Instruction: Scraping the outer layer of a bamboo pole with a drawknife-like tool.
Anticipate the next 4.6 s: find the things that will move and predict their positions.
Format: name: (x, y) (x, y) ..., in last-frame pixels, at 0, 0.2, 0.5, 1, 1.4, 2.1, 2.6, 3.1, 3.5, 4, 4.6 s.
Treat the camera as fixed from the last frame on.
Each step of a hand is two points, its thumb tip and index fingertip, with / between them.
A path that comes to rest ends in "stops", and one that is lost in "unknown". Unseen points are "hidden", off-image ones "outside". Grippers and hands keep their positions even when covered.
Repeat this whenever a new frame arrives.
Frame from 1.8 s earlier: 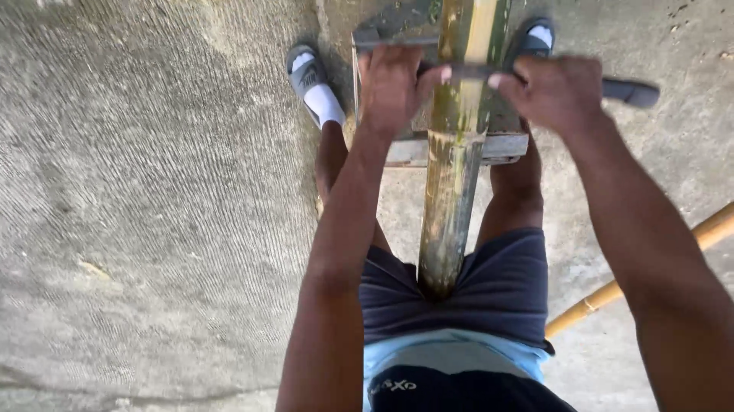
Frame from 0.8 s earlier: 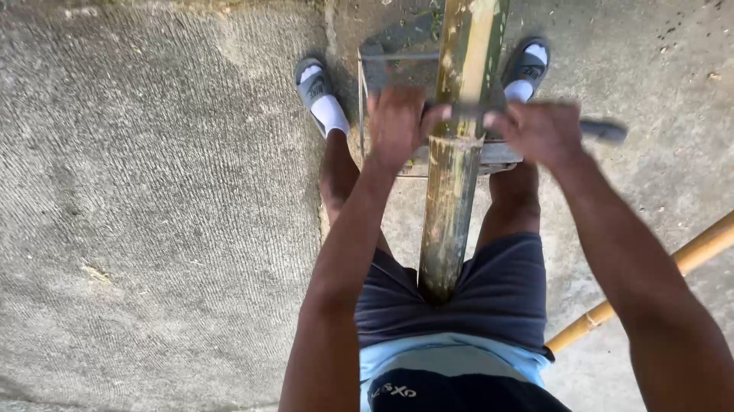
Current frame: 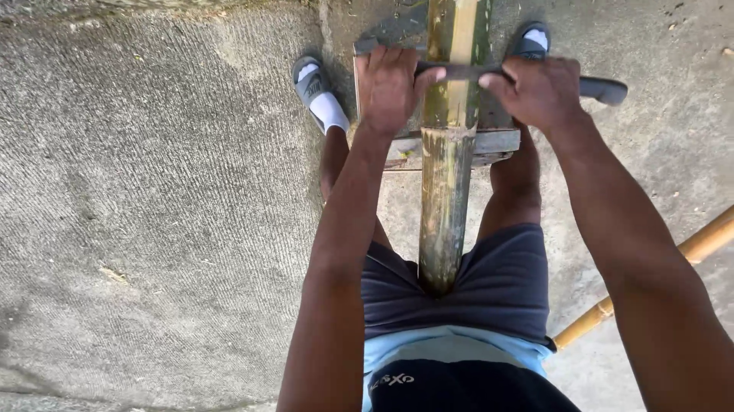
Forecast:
long dark machete-like knife: (491, 74) (489, 132) (487, 87) (488, 83) (483, 172) (491, 156) (490, 168) (487, 150) (480, 101) (483, 151) (477, 145)
left hand: (445, 81)/(416, 73) (444, 126)/(417, 118) (451, 86)/(423, 76) (452, 85)/(422, 73) (450, 173)/(424, 159) (412, 165)/(407, 157) (416, 158)/(409, 151) (409, 156)/(404, 152) (405, 151)/(395, 136) (419, 146)/(396, 150) (404, 148)/(402, 145)
right hand: (480, 92)/(514, 98) (480, 134)/(504, 136) (481, 97)/(515, 105) (482, 94)/(515, 103) (479, 179)/(505, 181) (523, 149)/(538, 144) (530, 149)/(536, 144) (530, 151)/(534, 149) (528, 131)/(539, 121) (531, 144)/(538, 141) (524, 140)/(530, 137)

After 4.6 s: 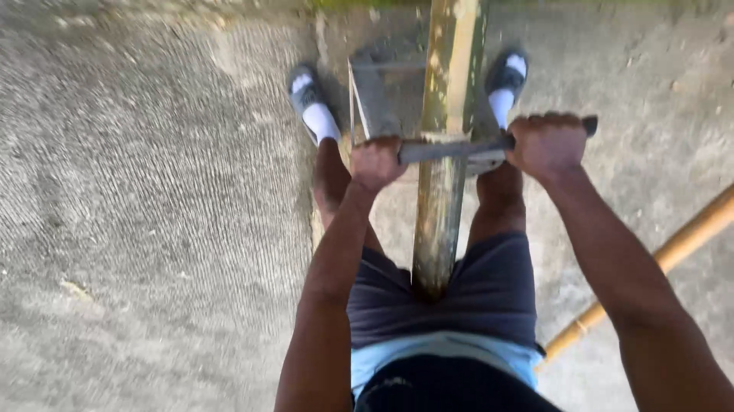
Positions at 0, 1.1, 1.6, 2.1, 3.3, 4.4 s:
long dark machete-like knife: (473, 148) (479, 141) (482, 33) (486, 57) (484, 8) outside
left hand: (403, 150)/(401, 148) (404, 134)/(399, 135) (397, 45)/(395, 40) (403, 80)/(395, 64) (396, 32)/(394, 21) (402, 2)/outside
right hand: (516, 143)/(521, 140) (521, 135)/(529, 137) (527, 14)/(545, 29) (527, 54)/(545, 54) (523, 13)/(545, 8) (544, 6)/(556, 15)

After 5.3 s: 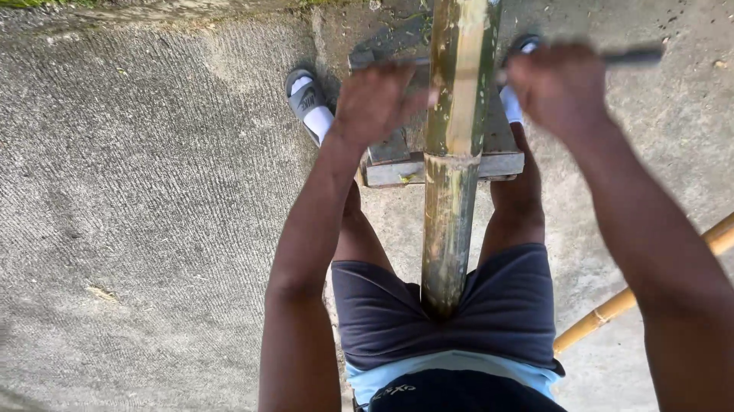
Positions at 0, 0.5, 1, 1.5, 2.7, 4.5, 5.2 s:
long dark machete-like knife: (500, 69) (499, 52) (498, 36) (490, 139) (494, 78) (485, 30) (492, 125)

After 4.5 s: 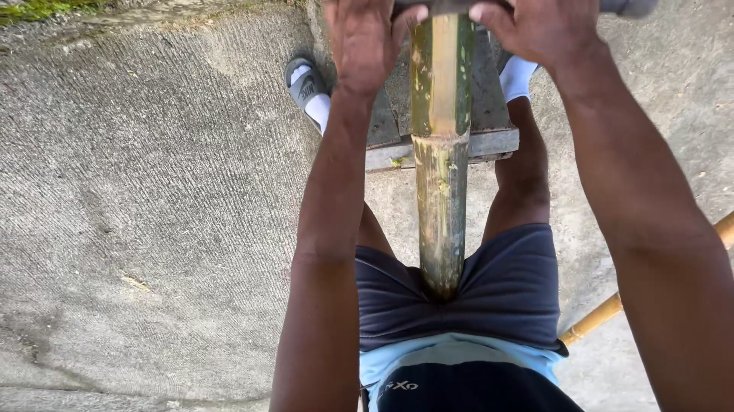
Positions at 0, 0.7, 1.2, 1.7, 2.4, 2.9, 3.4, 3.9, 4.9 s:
long dark machete-like knife: (477, 5) (486, 112) (479, 73) (471, 33) outside (471, 27) (473, 122) (476, 164) (509, 174)
right hand: (482, 21)/(508, 15) (474, 118)/(517, 122) unknown

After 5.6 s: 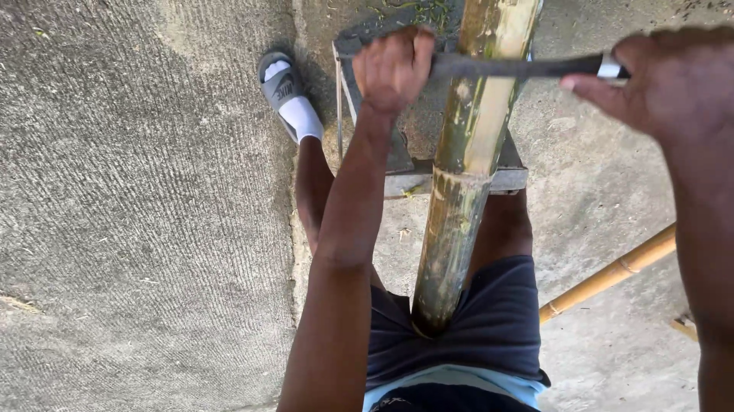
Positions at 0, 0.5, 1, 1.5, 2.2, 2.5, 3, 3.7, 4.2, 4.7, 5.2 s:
long dark machete-like knife: (537, 69) (529, 155) (536, 95) outside (539, 76) outside (517, 192) (534, 77) (514, 156) (517, 127) (504, 155)
left hand: (424, 28)/(415, 33) (427, 108)/(423, 125) (429, 57)/(425, 75) unknown
right hand: (574, 92)/(637, 76) (558, 172)/(615, 161) (573, 123)/(629, 114) (603, 37)/(649, 23) (580, 81)/(633, 51) (603, 13)/outside (545, 201)/(582, 186) (537, 86)/(567, 90) (515, 163)/(544, 167) (516, 146)/(546, 150) (505, 163)/(532, 165)

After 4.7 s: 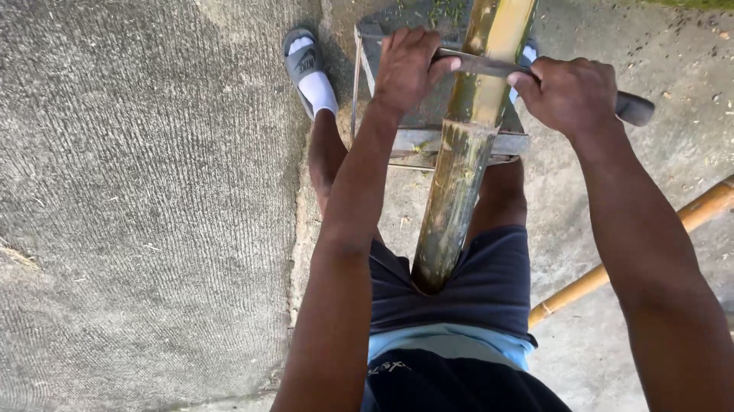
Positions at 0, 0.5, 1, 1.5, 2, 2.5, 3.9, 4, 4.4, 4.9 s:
long dark machete-like knife: (509, 71) (497, 101) (490, 158) (486, 148) (483, 155) (488, 121) (502, 98) outside (494, 132) (528, 2)
left hand: (457, 66)/(432, 60) (453, 95)/(429, 86) (451, 145)/(429, 133) (451, 137)/(423, 129) (456, 144)/(428, 129) (463, 112)/(435, 99) (471, 94)/(443, 86) outside (465, 132)/(435, 128) outside
right hand: (508, 91)/(536, 99) (498, 111)/(523, 116) (494, 156)/(515, 158) (489, 147)/(513, 154) (486, 156)/(506, 160) (491, 131)/(511, 142) (503, 113)/(531, 124) (524, 27)/(548, 41) (501, 140)/(523, 152) (538, 23)/(553, 32)

